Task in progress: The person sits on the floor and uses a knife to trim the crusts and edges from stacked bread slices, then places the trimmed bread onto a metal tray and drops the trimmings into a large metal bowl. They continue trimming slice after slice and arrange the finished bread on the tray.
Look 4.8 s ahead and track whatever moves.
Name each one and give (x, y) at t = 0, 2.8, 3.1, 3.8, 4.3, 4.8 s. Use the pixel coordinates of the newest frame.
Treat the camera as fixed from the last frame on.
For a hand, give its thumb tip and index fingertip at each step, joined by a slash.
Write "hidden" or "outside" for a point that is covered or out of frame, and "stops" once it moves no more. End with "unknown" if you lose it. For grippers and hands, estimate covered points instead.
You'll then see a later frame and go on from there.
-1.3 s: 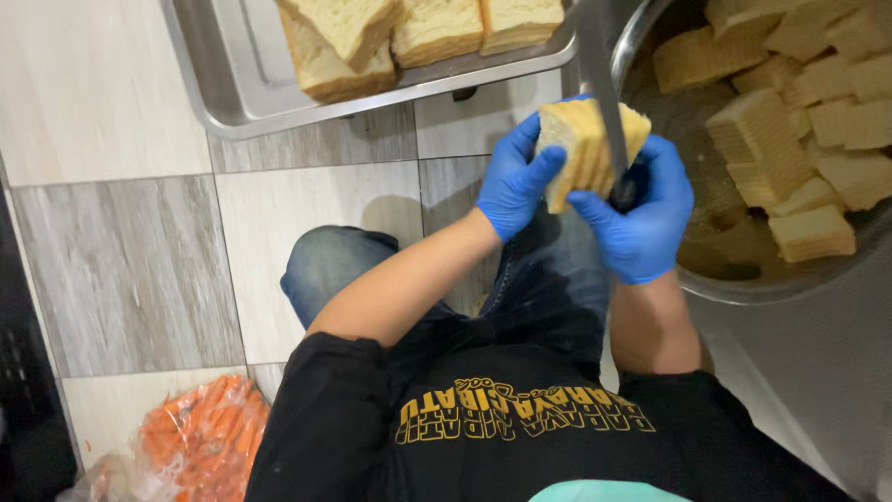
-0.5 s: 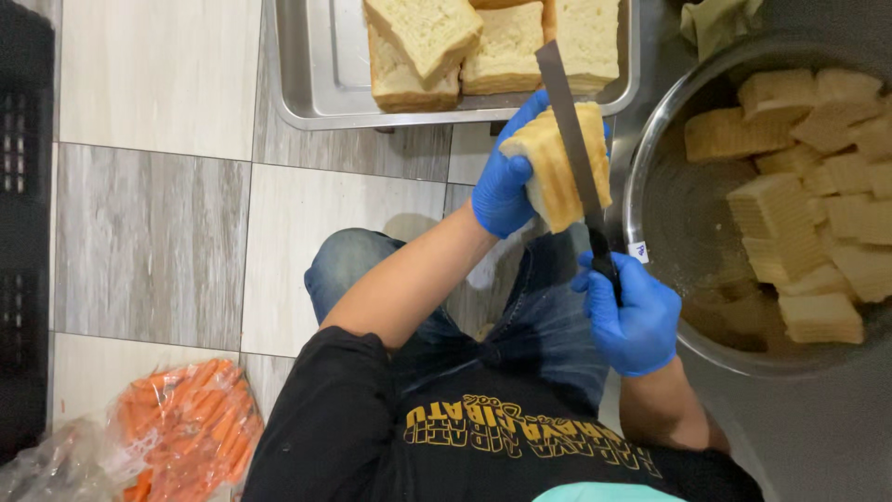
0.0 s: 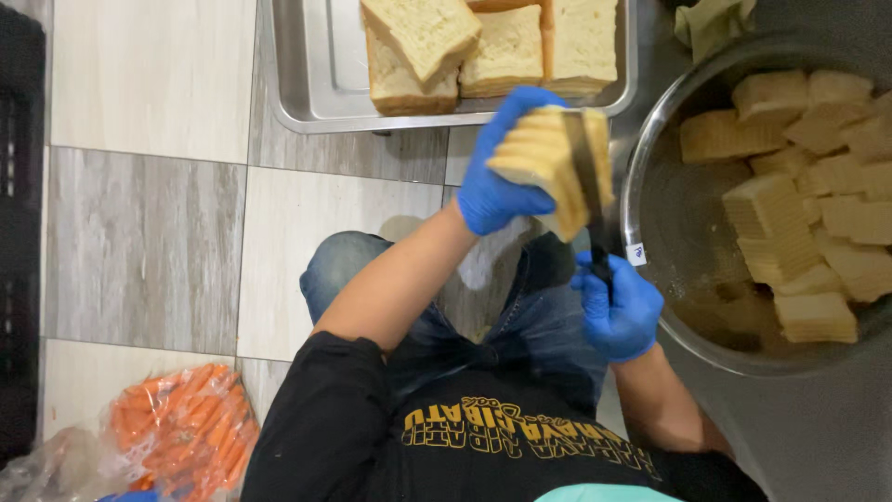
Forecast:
serrated bread knife: (588, 188) hidden (764, 211) (755, 203) (744, 193) (643, 175)
stack of bread slices: hidden hidden (758, 213) (731, 227) (698, 230) (601, 260)
right hand: (597, 263)/(589, 248) (796, 249)/(805, 256) (758, 214)/(802, 184) (722, 203)/(786, 204) (647, 223)/(666, 190) (658, 254)/(624, 225)

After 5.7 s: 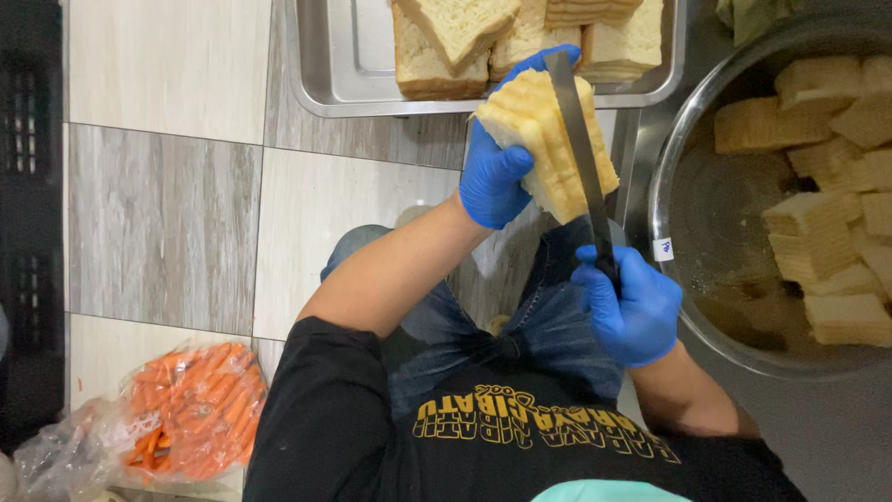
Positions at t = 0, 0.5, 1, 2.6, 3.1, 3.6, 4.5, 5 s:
serrated bread knife: (583, 160) (626, 129) (620, 229) (605, 219) (818, 235) (851, 210) (815, 222) (842, 195)
stack of bread slices: (551, 144) (577, 155) (585, 185) (613, 106) hidden hidden hidden hidden
stack of bread slices: hidden hidden hidden hidden hidden hidden (761, 238) (688, 229)
left hand: (524, 162)/(558, 62) (587, 196)/(586, 103) (606, 253)/(617, 148) (636, 161)/(602, 35) (389, 13)/outside (390, 176)/(366, 106) (619, 292)/(615, 268) (649, 262)/(660, 188)
right hand: (587, 263)/(588, 249) (600, 247)/(599, 246) (608, 257)/(608, 235) (601, 269)/(591, 258) (759, 302)/(741, 301) (828, 186)/outside (767, 228)/(771, 244) (684, 259)/(688, 213)

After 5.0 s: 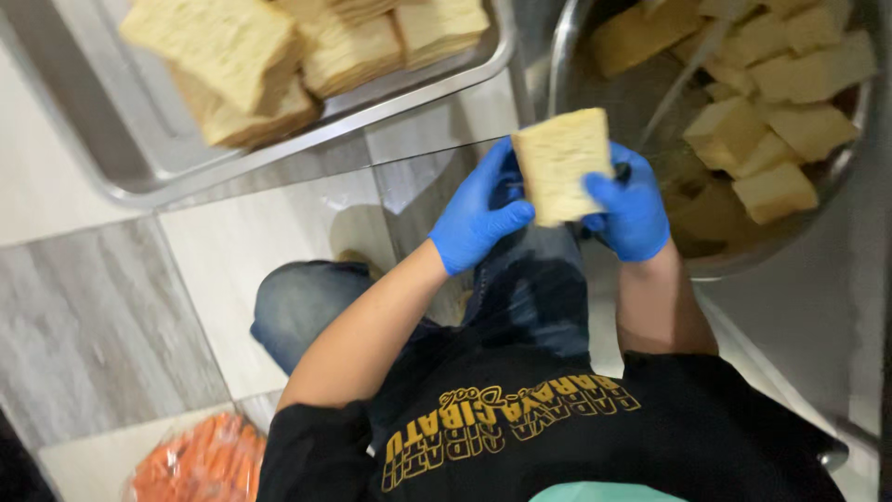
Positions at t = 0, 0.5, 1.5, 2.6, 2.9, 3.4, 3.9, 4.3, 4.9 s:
serrated bread knife: (676, 95) (420, 131) (479, 163) (499, 190) (592, 3) hidden hidden hidden (821, 134)
stack of bread slices: (564, 166) (394, 147) (396, 153) (402, 137) (479, 143) hidden hidden hidden hidden
left hand: (536, 211)/(530, 135) (359, 176)/(391, 85) (456, 201)/(404, 118) (446, 178)/(380, 93) (464, 178)/(432, 96) (493, 163)/(486, 132) (472, 201)/(470, 162) (487, 258)/(492, 224) (525, 229)/(516, 205)
right hand: (569, 193)/(565, 147) (497, 244)/(492, 217) (495, 208)/(490, 189) (503, 205)/(498, 195) (517, 200)/(541, 140) outside (607, 79)/(614, 67) (785, 142)/(780, 132) (733, 165)/(797, 123)

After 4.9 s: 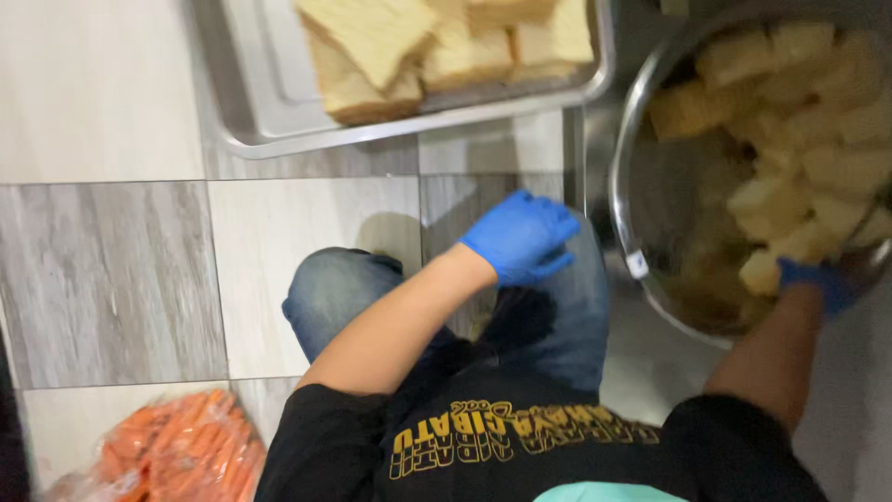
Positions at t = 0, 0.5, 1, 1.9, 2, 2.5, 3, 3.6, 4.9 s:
serrated bread knife: (864, 223) (821, 213) (718, 189) (589, 113) (509, 141) (548, 185) (565, 176) (536, 150) (642, 241)
stack of bread slices: (764, 271) (643, 252) (520, 208) (483, 161) (479, 159) (500, 168) (542, 190) (549, 170) outside
left hand: (570, 258)/(564, 234) (612, 261)/(594, 204) (502, 246)/(553, 122) (440, 188)/(478, 83) (439, 186)/(480, 95) (523, 223)/(512, 130) (552, 251)/(540, 143) (557, 219)/(535, 123) unknown
right hand: (771, 239)/(841, 209) (674, 251)/(681, 226) (561, 284)/(595, 204) (574, 257)/(568, 225) (549, 267)/(544, 238) (560, 254)/(554, 241) (552, 240)/(541, 214) (544, 226)/(531, 224) (640, 271)/(635, 287)

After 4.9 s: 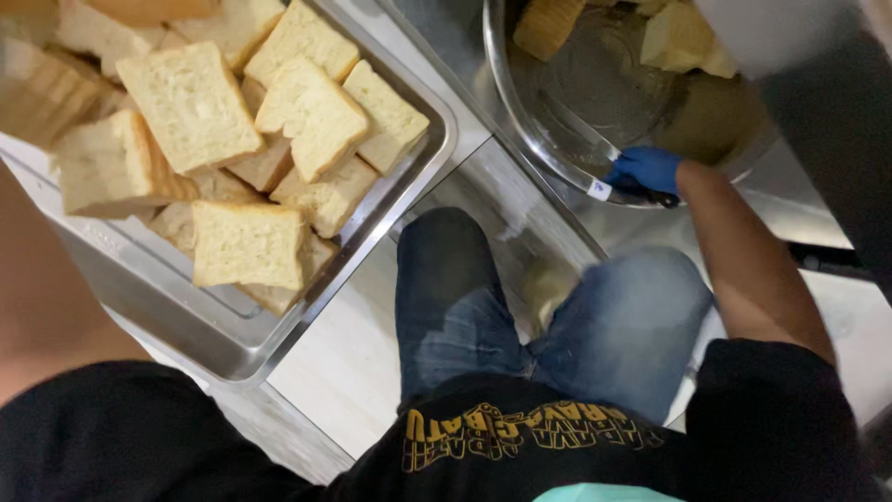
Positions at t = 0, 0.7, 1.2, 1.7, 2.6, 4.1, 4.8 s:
serrated bread knife: (592, 142) (589, 47) outside outside (662, 164) (536, 169) (558, 227)
stack of bread slices: hidden hidden outside (575, 60) (564, 142) (532, 165) (577, 231)
right hand: (609, 167)/(615, 182) outside outside (578, 54)/(612, 25) (606, 213)/(639, 181) (567, 240)/(573, 225) (548, 212)/(551, 178)

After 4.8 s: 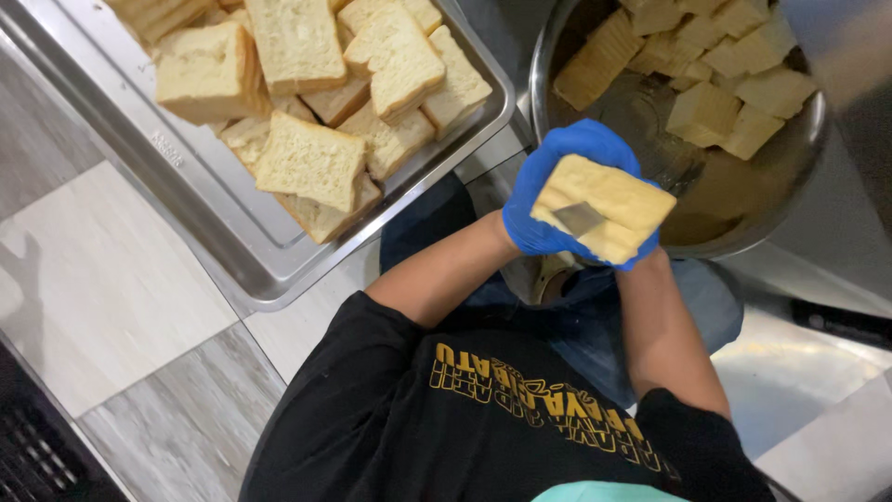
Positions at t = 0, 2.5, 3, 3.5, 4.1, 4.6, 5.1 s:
serrated bread knife: (578, 219) (628, 119) hidden hidden hidden (690, 124) (726, 131)
stack of bread slices: (583, 79) (583, 79) (583, 79) (575, 74) (642, 136) (583, 153) (636, 171)
left hand: (594, 243)/(593, 148) (126, 199)/(123, 157) (95, 223)/(92, 192) (242, 321)/(229, 307) (624, 187)/(576, 140) (548, 147)/(596, 119) (573, 163)/(597, 131)
right hand: (572, 203)/(579, 170) (615, 127)/(629, 119) (726, 107)/(734, 109) (556, 80)/(593, 52) (637, 161)/(669, 140) (674, 216)/(669, 178) (645, 204)/(675, 177)

